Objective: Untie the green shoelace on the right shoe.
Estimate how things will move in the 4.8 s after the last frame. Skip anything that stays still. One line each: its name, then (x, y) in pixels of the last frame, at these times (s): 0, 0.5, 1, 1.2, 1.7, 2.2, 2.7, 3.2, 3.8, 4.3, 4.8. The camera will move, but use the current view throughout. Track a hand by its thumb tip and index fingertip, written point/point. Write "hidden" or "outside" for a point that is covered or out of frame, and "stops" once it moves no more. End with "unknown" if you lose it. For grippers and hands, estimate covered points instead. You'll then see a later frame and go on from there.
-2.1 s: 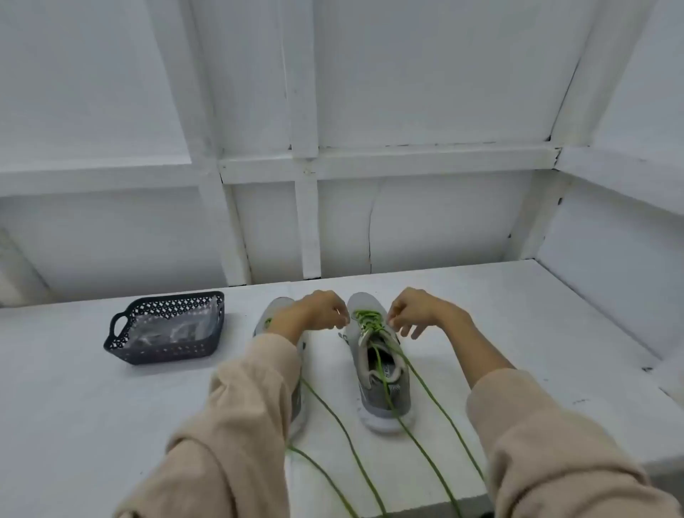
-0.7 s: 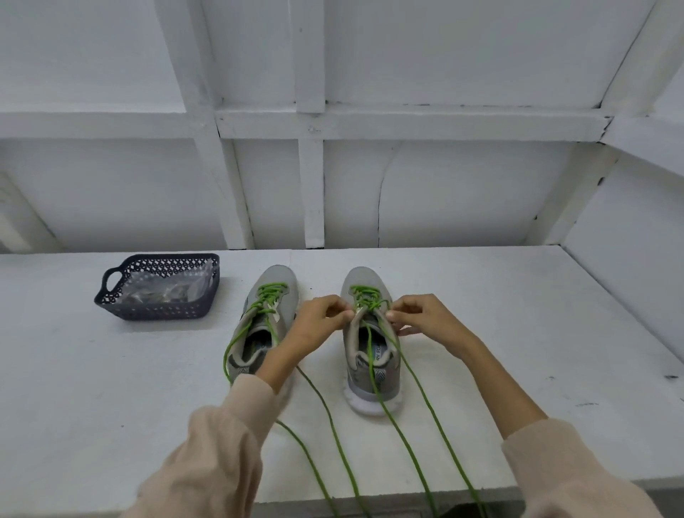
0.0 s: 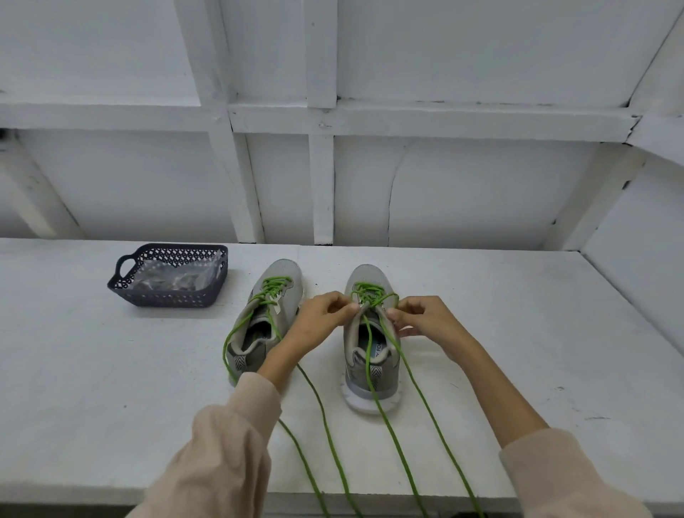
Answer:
left hand: (355, 303)/(353, 307) (349, 302)/(346, 309) (342, 293)/(342, 299) (355, 295)/(349, 310) (357, 303)/(351, 313) (348, 298)/(346, 306) (350, 296)/(350, 307) (352, 299)/(352, 308) (354, 301)/(351, 309) (330, 287)/(333, 297) (352, 290)/(358, 293)
right hand: (387, 310)/(389, 317) (391, 308)/(392, 313) (397, 304)/(397, 308) (389, 307)/(389, 315) (387, 314)/(387, 316) (397, 304)/(396, 309) (398, 301)/(396, 310) (391, 308)/(391, 311) (390, 308)/(390, 312) (409, 296)/(405, 306) (383, 306)/(383, 305)

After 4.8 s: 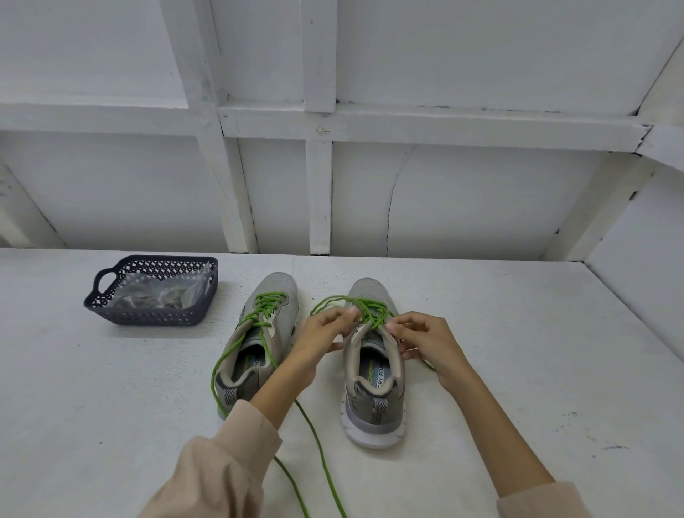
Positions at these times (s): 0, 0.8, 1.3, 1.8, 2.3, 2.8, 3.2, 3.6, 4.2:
left hand: (353, 309)/(360, 312) (368, 320)/(359, 324) (361, 308)/(355, 318) (360, 313)/(355, 319) (364, 314)/(354, 325) (355, 313)/(355, 321) (360, 317)/(357, 328) (356, 317)/(355, 326) (358, 306)/(351, 320)
right hand: (386, 326)/(386, 326) (382, 314)/(384, 322) (392, 313)/(390, 320) (385, 322)/(386, 327) (387, 329)/(386, 328) (390, 329)/(388, 326) (385, 329)/(385, 329) (387, 326)/(385, 328) (394, 327)/(394, 329)

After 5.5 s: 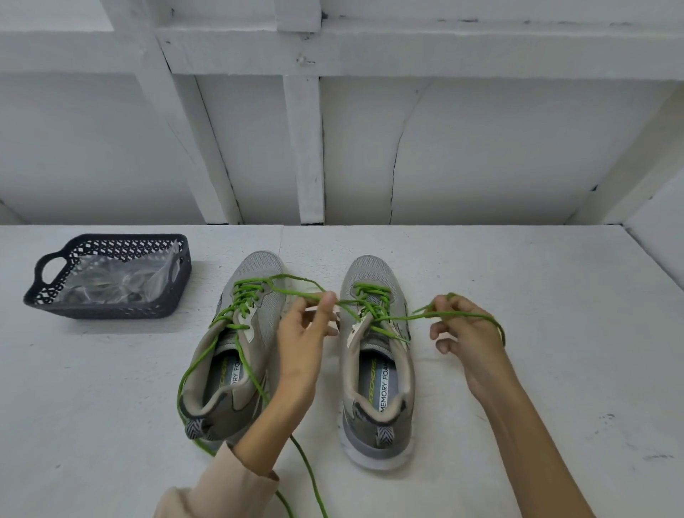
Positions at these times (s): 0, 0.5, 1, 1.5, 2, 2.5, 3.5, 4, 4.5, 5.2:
left hand: (333, 293)/(334, 301) (293, 277)/(311, 303) (338, 311)/(329, 299) (361, 307)/(363, 309) (370, 309)/(371, 309) (373, 311)/(361, 318) (366, 307)/(358, 317) (349, 294)/(345, 309) (347, 297)/(349, 305) (332, 292)/(333, 307)
right hand: (433, 303)/(432, 306) (414, 318)/(414, 341) (391, 324)/(392, 325) (382, 316)/(380, 318) (383, 306)/(385, 312) (383, 317)/(382, 319) (386, 314)/(387, 319) (402, 302)/(400, 313) (406, 302)/(405, 311) (418, 298)/(414, 301)

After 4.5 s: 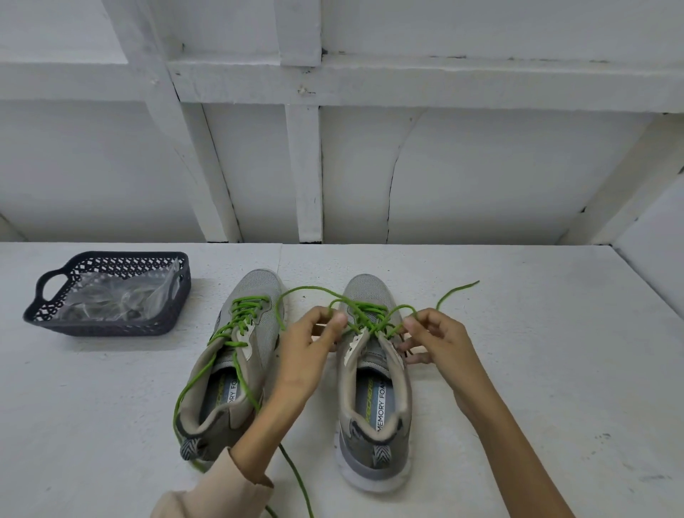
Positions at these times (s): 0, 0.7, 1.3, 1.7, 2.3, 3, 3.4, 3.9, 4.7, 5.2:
left hand: (344, 315)/(346, 323) (330, 310)/(330, 325) (358, 319)/(354, 333) (347, 314)/(347, 325) (353, 319)/(352, 332) (349, 312)/(347, 326) (356, 316)/(353, 328) (327, 308)/(335, 320) (368, 322)/(365, 324) (364, 317)/(355, 330)
right hand: (402, 321)/(401, 330) (414, 316)/(410, 320) (390, 329)/(390, 335) (398, 323)/(398, 336) (399, 324)/(397, 325) (401, 325)/(401, 327) (389, 331)/(389, 337) (399, 325)/(396, 330) (382, 328)/(381, 329) (382, 322)/(383, 326)

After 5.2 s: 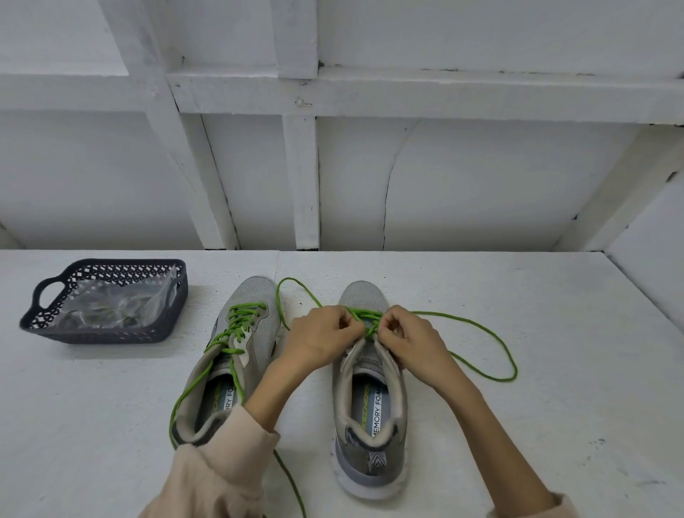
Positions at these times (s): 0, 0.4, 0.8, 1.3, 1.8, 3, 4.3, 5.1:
left hand: (360, 323)/(351, 336) (355, 327)/(356, 335) (353, 317)/(353, 331) (352, 313)/(349, 327) (354, 315)/(350, 325) (356, 321)/(353, 332) (327, 314)/(329, 329) (320, 309)/(329, 317)
right hand: (379, 328)/(379, 332) (379, 334)/(379, 338) (382, 329)/(382, 336) (382, 328)/(383, 336) (383, 331)/(384, 338) (384, 331)/(385, 338) (410, 318)/(406, 323) (410, 317)/(408, 328)

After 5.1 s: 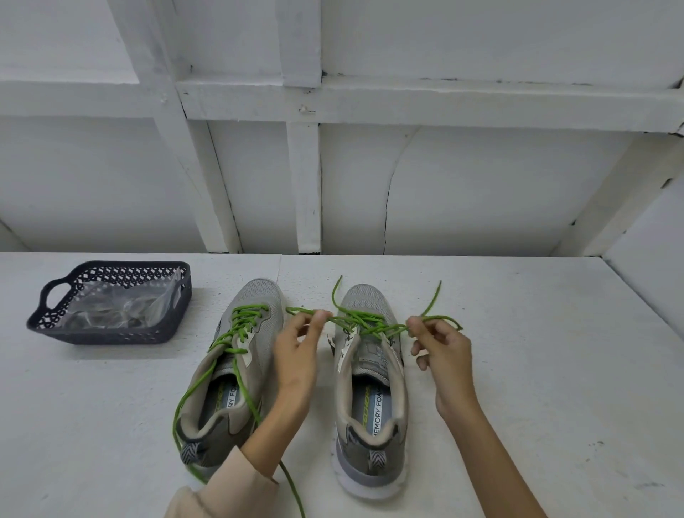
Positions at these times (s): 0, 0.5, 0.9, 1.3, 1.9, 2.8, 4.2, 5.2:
left hand: (322, 311)/(330, 319) (321, 309)/(329, 315) (319, 309)/(327, 317) (319, 311)/(325, 319) (353, 322)/(352, 329) (321, 314)/(328, 321) (353, 313)/(352, 319) (350, 319)/(349, 326)
right hand: (411, 318)/(408, 330) (418, 316)/(416, 329) (420, 313)/(415, 327) (414, 317)/(413, 329) (387, 332)/(386, 342) (414, 318)/(411, 326) (392, 319)/(395, 343) (383, 325)/(384, 330)

